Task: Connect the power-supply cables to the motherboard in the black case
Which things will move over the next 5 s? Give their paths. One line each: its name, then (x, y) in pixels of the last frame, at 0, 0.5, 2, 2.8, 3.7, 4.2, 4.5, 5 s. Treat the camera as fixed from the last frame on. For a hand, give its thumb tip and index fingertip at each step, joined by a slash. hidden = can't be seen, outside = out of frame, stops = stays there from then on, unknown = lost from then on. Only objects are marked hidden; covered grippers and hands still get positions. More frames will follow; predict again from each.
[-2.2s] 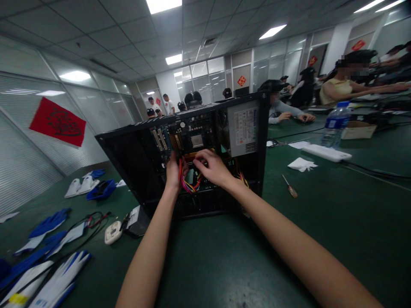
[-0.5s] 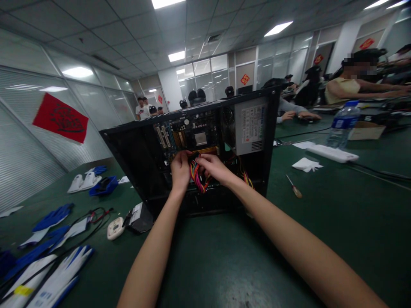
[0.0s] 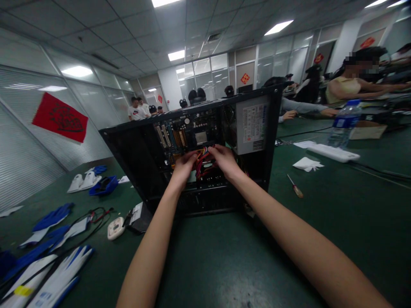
black power connector with multicolored wires: (203, 157) (203, 170) stops
left hand: (197, 154)/(200, 154) (199, 170)/(198, 179) (202, 171)/(199, 181) (201, 172)/(199, 181) (199, 172)/(201, 177) (200, 172)/(202, 177) (200, 171)/(202, 176) (199, 165)/(199, 169)
right hand: (208, 149)/(208, 154) (207, 163)/(210, 167) (207, 163)/(209, 167) (207, 163)/(208, 168) (209, 168)/(207, 170) (209, 168)/(206, 171) (208, 166)/(206, 170) (208, 164)/(207, 168)

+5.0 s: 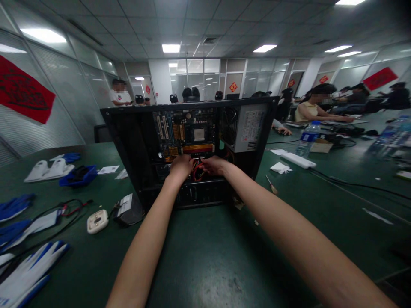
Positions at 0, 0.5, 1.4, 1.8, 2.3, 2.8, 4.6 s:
black power connector with multicolored wires: (198, 166) (199, 165) (201, 166) (201, 166) (201, 167) (200, 166) (204, 175)
left hand: (194, 160)/(193, 165) (194, 160)/(192, 162) (195, 160)/(192, 163) (195, 160)/(192, 163) (195, 160)/(192, 163) (194, 160)/(192, 164) (205, 170)/(203, 177)

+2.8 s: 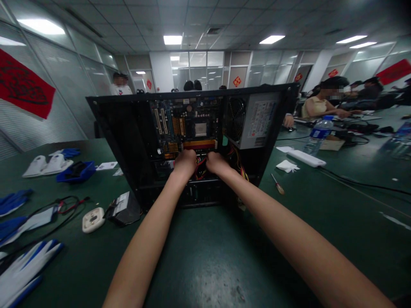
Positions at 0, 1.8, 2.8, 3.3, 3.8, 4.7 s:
black power connector with multicolored wires: (201, 163) (205, 173) (194, 145) (199, 168) (200, 166) (205, 169)
left hand: (195, 157)/(193, 161) (206, 168)/(204, 175) (180, 121)/(184, 131) (187, 122)/(180, 144) (181, 122)/(173, 144) (179, 129)/(173, 149)

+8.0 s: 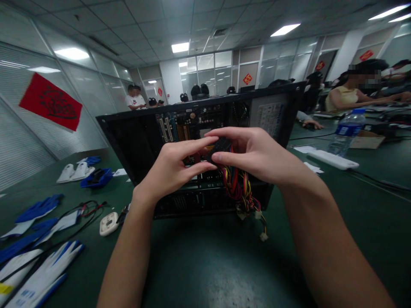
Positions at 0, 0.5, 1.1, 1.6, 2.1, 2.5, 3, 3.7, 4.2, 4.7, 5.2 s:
black power connector with multicolored wires: (223, 157) (221, 166) (217, 163) (215, 161) (216, 162) (217, 162) (217, 164) (216, 164) (220, 165) (226, 168) (228, 169)
left hand: (218, 171)/(217, 140) (222, 181)/(219, 141) (222, 186)/(221, 147) (216, 178)/(217, 146) (216, 178)/(218, 148) (217, 179)/(220, 149) (217, 181)/(220, 151) (217, 180)/(220, 150) (226, 183)/(225, 151) (239, 196)/(230, 150) (239, 194)/(231, 153)
right hand: (210, 159)/(202, 136) (215, 153)/(204, 129) (226, 148)/(200, 131) (212, 176)/(196, 137) (214, 175)/(193, 139) (218, 175)/(192, 140) (220, 176)/(192, 144) (219, 176)/(192, 142) (224, 178)/(196, 141) (229, 181)/(201, 132) (234, 175)/(206, 137)

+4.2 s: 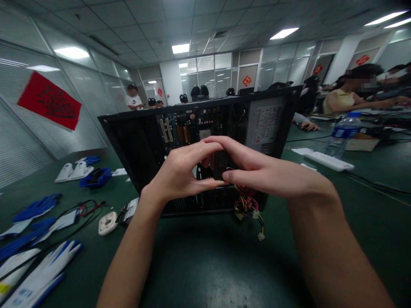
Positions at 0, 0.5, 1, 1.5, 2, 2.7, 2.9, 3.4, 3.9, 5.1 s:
black power connector with multicolored wires: (220, 165) (225, 167) (227, 169) (228, 168) (219, 162) (225, 168) (223, 162) (220, 140) (214, 135) (206, 167)
left hand: (225, 183)/(224, 151) (237, 195)/(229, 150) (238, 193)/(230, 153) (235, 192)/(231, 152) (226, 183)/(221, 146) (232, 190)/(228, 154) (229, 183)/(222, 140) (219, 153)/(213, 162) (218, 143)/(216, 152) (204, 167)/(202, 174)
right hand: (223, 178)/(196, 141) (228, 181)/(201, 133) (233, 175)/(206, 138) (235, 173)/(214, 158) (231, 179)/(229, 188) (231, 165)/(217, 154) (228, 160)/(219, 151) (225, 138)/(221, 130) (215, 131)/(215, 125) (209, 160)/(209, 157)

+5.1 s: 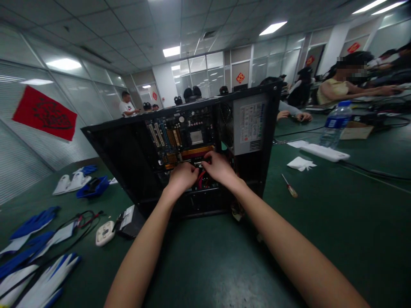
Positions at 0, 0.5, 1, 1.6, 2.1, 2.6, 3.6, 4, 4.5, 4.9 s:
right hand: (203, 162)/(203, 159) (202, 163)/(204, 161) (204, 163)/(204, 161) (206, 162)/(202, 162) (207, 165)/(209, 167) (211, 168)/(209, 167) stops

